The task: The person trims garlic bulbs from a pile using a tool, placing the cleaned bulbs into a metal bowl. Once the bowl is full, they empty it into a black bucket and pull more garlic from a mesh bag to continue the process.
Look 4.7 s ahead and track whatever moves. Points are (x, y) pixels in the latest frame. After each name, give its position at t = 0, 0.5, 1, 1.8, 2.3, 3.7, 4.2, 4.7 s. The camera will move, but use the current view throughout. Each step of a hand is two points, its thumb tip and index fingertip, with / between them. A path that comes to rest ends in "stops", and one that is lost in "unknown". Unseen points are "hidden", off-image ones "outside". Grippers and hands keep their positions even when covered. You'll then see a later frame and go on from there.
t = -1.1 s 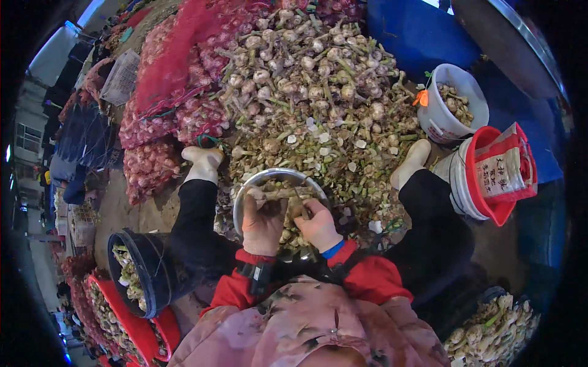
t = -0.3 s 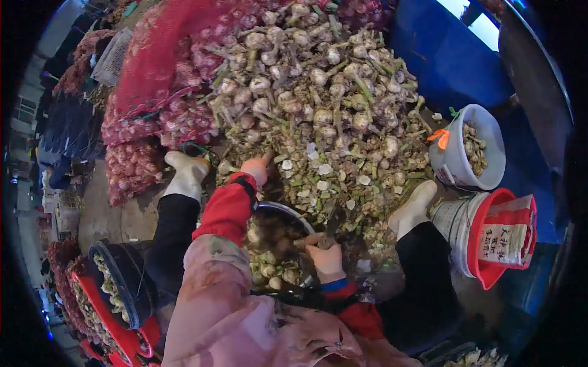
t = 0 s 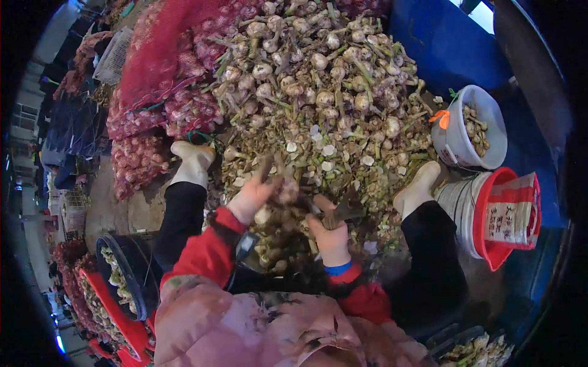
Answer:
garlic trimming knife: (342, 214) (334, 208) (279, 244) (297, 239) (309, 227) (275, 243) (282, 236) (289, 229)
garlic bulb with stalk: (286, 190) (286, 237) (279, 236) (236, 232) (242, 226) hidden hidden hidden
garlic bulb with stalk: hidden hidden hidden hidden hidden (277, 227) (276, 257) (247, 230)
left hand: (280, 196)/(278, 162) (296, 260)/(283, 209) (286, 255)/(274, 216) (245, 245)/(257, 222) (261, 242)/(258, 215) (290, 250)/(277, 208) (284, 272)/(275, 235) (249, 238)/(259, 221)
right hand: (310, 216)/(315, 202) (304, 231)/(304, 220) (302, 246)/(300, 237) (298, 251)/(301, 234) (310, 234)/(312, 224) (297, 242)/(296, 233) (337, 219)/(337, 212) (294, 240)/(296, 226)

